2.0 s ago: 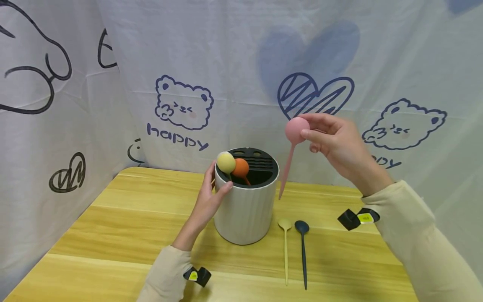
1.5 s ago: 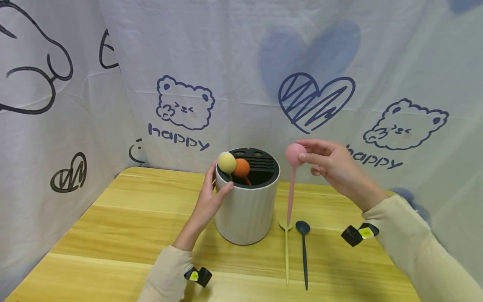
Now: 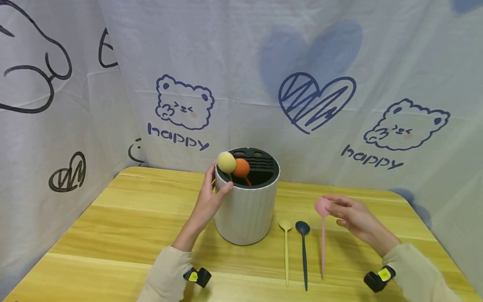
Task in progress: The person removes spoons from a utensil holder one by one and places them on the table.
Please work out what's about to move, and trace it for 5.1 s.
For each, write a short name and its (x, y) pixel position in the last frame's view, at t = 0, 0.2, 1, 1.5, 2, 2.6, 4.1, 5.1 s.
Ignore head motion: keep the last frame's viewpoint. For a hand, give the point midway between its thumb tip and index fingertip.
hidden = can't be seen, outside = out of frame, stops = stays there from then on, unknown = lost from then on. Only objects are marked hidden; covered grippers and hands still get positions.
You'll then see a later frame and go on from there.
pink spoon: (324, 228) (325, 231) (324, 241) (322, 247) stops
right hand: (318, 199) (319, 202) (318, 214) (316, 220) (314, 221) (314, 224) (316, 201) (280, 171)

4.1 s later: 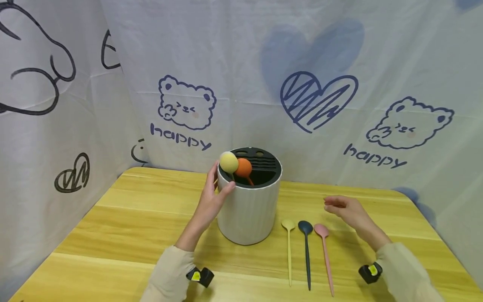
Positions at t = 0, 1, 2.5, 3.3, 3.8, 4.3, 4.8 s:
right hand: (318, 200) (282, 169) (240, 164) (243, 165) (244, 164) (246, 160) (246, 156)

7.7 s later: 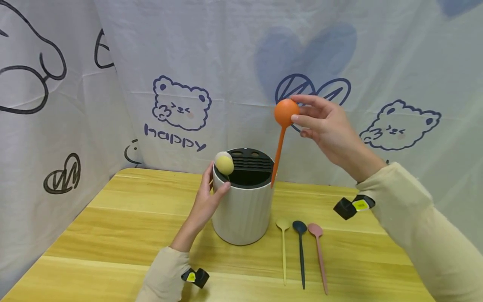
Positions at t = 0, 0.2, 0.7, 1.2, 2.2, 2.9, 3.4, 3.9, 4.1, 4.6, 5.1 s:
orange spoon: (282, 136) (286, 141) (294, 160) (299, 188) (313, 220) (334, 235) (335, 243) (337, 247) stops
right hand: (285, 111) (289, 114) (294, 133) (296, 159) (305, 191) (324, 207) (324, 215) (325, 222) (326, 222) (326, 224) (328, 226)

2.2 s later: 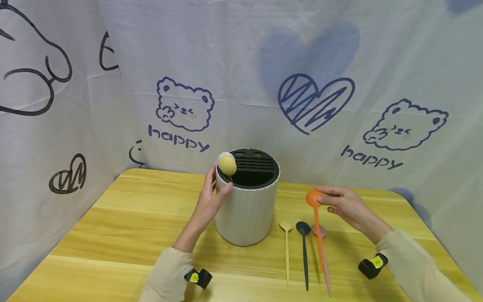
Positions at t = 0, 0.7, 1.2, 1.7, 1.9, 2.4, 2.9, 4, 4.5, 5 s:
orange spoon: (317, 221) (338, 236) (340, 244) (341, 248) (341, 250) (340, 251) (340, 252) (341, 258) stops
right hand: (309, 192) (329, 208) (328, 216) (330, 223) (331, 224) (330, 225) (333, 227) (317, 197) (296, 175) (270, 159)

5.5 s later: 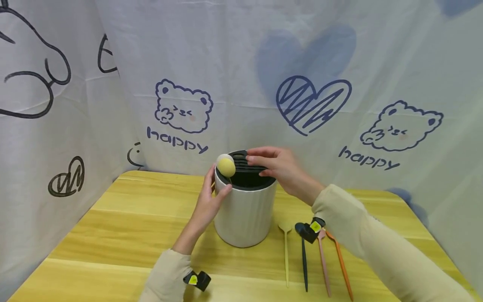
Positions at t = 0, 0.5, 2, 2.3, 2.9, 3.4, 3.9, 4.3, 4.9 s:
yellow spoon: (228, 174) (228, 174) (232, 172) (235, 170) (239, 169) (246, 161) (256, 146) (269, 133) (282, 142)
right hand: (247, 156) (238, 158) (235, 163) (237, 162) (241, 159) (251, 149) (264, 129) (277, 113) (286, 117)

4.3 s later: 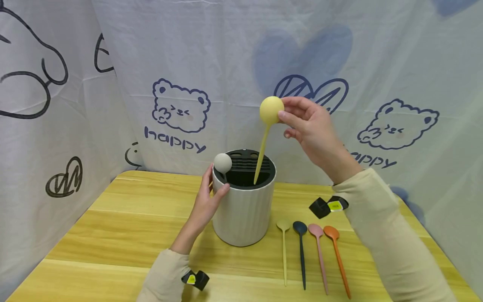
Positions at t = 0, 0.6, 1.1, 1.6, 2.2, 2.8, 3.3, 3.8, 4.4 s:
yellow spoon: (266, 133) (279, 142) (286, 167) (294, 190) (307, 206) (322, 217) (341, 223) (354, 235) (357, 247)
right hand: (275, 112) (283, 117) (284, 141) (293, 162) (303, 178) (316, 190) (334, 196) (346, 207) (346, 218)

